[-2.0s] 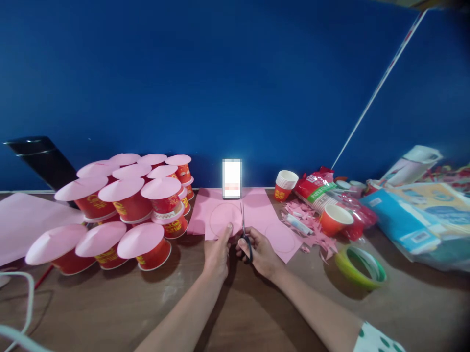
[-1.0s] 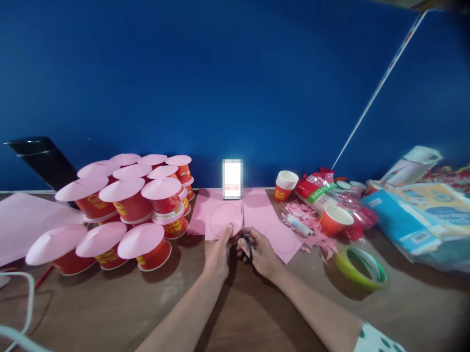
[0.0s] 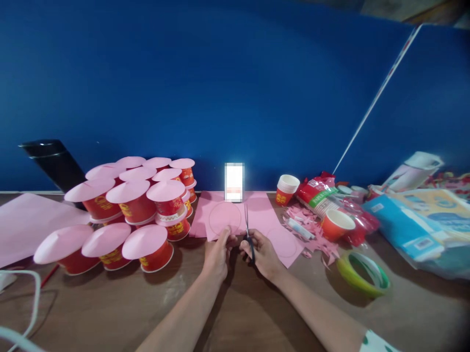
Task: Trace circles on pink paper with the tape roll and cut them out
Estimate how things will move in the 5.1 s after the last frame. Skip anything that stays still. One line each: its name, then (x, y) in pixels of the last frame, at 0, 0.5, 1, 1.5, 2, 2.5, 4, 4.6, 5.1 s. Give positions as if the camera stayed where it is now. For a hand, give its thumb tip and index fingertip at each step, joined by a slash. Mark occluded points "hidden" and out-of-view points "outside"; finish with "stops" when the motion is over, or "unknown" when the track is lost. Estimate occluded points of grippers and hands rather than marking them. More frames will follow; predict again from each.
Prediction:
black-handled scissors: (248, 238) (249, 236) (249, 236) (249, 236) (248, 236) (250, 233) (263, 229) (255, 232) (255, 235)
small pink paper piece with traced circle: (225, 220) (226, 220) (228, 221) (228, 220) (228, 220) (229, 220) (242, 224) (232, 222) (225, 221)
left hand: (231, 226)/(229, 232) (232, 227)/(229, 230) (236, 229)/(235, 233) (236, 229)/(235, 232) (237, 229)/(235, 231) (236, 229)/(234, 237) (243, 233)/(240, 230) (237, 229)/(234, 231) (231, 228)/(229, 230)
right hand: (242, 242)/(241, 237) (243, 240)/(241, 234) (243, 240)/(241, 235) (242, 242)/(240, 235) (242, 241)/(241, 237) (244, 237)/(243, 234) (251, 238)/(257, 226) (247, 241)/(249, 229) (248, 244)/(252, 228)

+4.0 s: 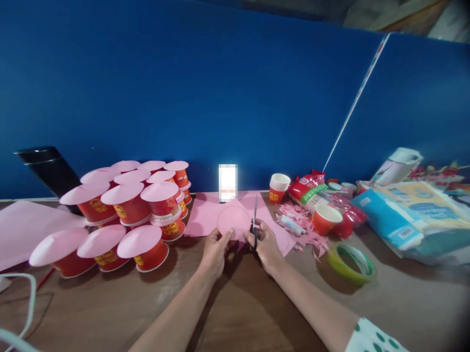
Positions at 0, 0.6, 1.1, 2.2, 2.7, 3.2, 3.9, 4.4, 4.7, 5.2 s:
black-handled scissors: (255, 225) (247, 228) (246, 231) (244, 229) stops
small pink paper piece with traced circle: (234, 221) (224, 219) (218, 219) stops
left hand: (235, 229)/(233, 227) (229, 225)/(227, 228) (224, 225)/(222, 227) (226, 225)/(222, 226) (225, 225)/(222, 227) (226, 224)/(224, 226) (228, 225)/(228, 228) stops
right hand: (243, 234)/(249, 222) (239, 237)/(241, 226) (239, 239)/(244, 224) (239, 236)/(243, 228) (236, 240)/(240, 230) stops

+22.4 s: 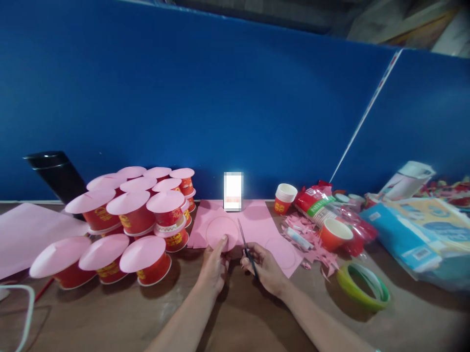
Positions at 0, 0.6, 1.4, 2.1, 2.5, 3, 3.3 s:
small pink paper piece with traced circle: (222, 234) (223, 234) (228, 233) (229, 232) (230, 235) stops
right hand: (242, 261)/(241, 250) (247, 251)/(244, 246) stops

